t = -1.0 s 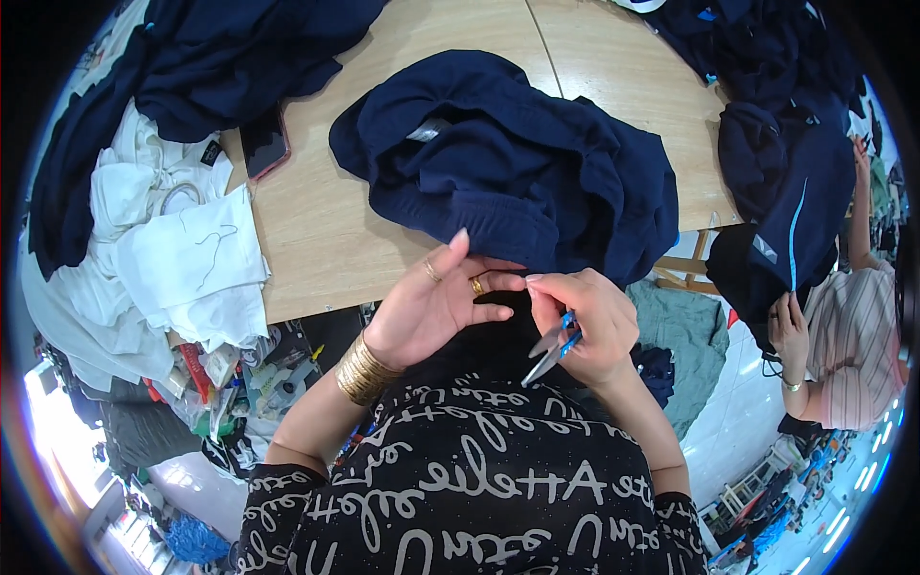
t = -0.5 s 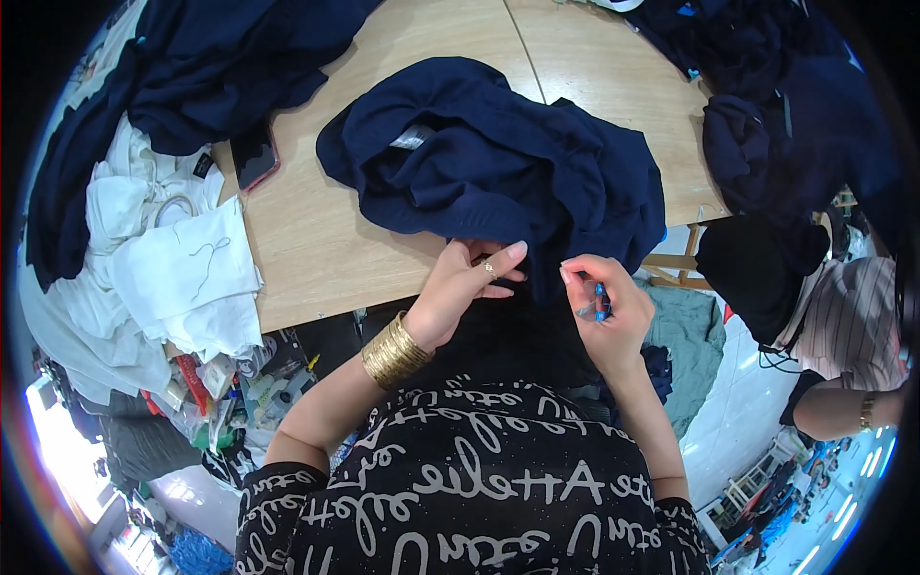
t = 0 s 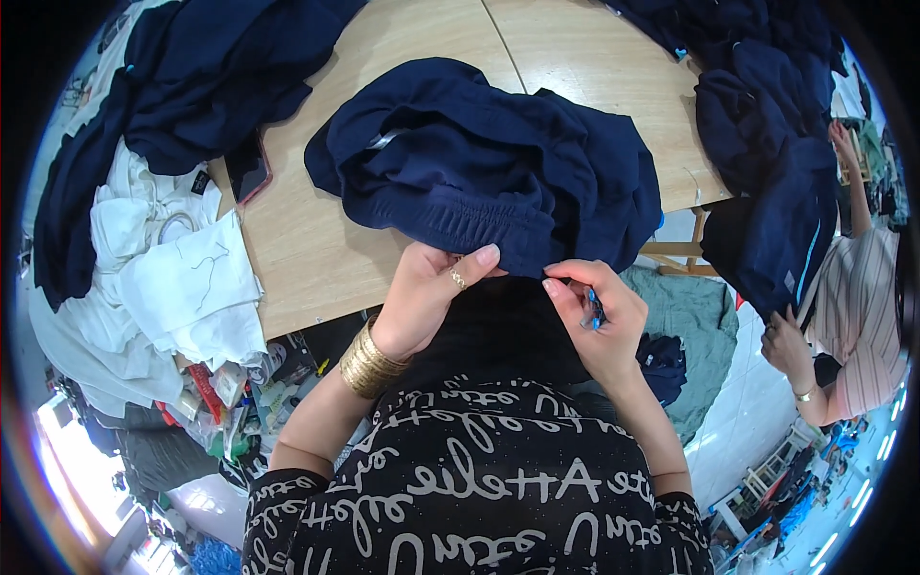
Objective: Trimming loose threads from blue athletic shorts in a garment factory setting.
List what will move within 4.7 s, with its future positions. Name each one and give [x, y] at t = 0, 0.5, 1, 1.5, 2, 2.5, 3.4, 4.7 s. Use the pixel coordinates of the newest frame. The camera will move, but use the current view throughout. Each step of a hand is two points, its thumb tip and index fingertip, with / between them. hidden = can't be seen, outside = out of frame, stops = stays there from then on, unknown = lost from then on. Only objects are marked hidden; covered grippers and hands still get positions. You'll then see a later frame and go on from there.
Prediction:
navy blue athletic shorts: [486, 172] [486, 178] [483, 177] [482, 174] [484, 176] [485, 164] [495, 206] [476, 239]
blue thread snips: [594, 309] [569, 296] [564, 293] [566, 294] [577, 278] [582, 281] [636, 269] hidden
left hand: [491, 247]/[503, 235] [495, 265]/[505, 240] [490, 264]/[503, 247] [486, 264]/[502, 246] [485, 263]/[502, 237] [487, 265]/[501, 253] [500, 266]/[495, 265] [373, 294]/[368, 278]
right hand: [550, 289]/[555, 271] [537, 310]/[573, 279] [537, 304]/[571, 283] [542, 301]/[575, 281] [554, 284]/[584, 260] [554, 261]/[553, 243] [579, 283]/[584, 286] [571, 108]/[570, 74]

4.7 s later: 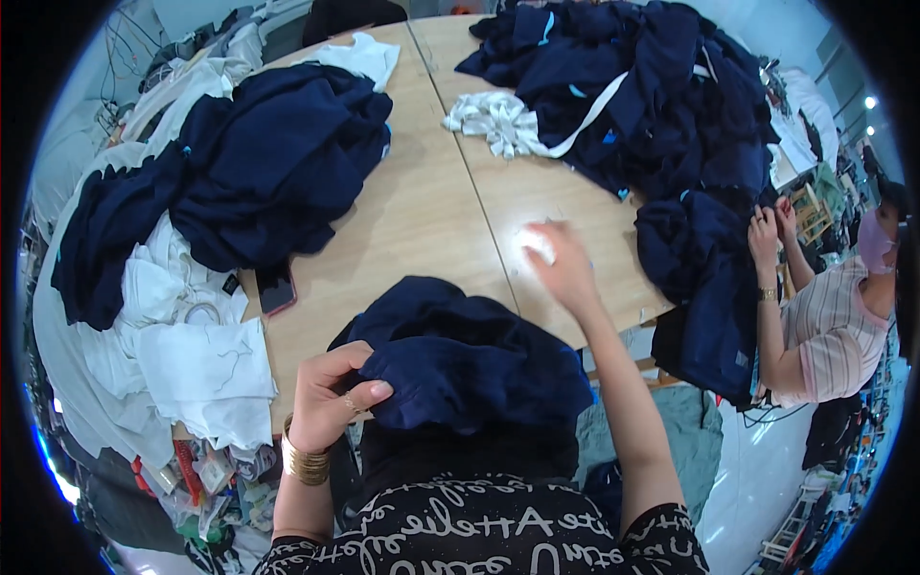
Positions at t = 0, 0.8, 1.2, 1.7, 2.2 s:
navy blue athletic shorts: [460, 356] [385, 372] [400, 403] [418, 380] [414, 379]
long white fabric strip: [582, 126] [582, 126] [582, 126] [584, 123] [467, 223]
left hand: [389, 390]/[386, 379] [581, 400]/[547, 309] [465, 348]/[460, 372] [285, 307]/[303, 342] [310, 308]/[323, 337]
right hand: [532, 259]/[531, 231] [516, 325]/[538, 307] [470, 248]/[466, 244] [558, 120]/[567, 115] [461, 260]/[454, 255]

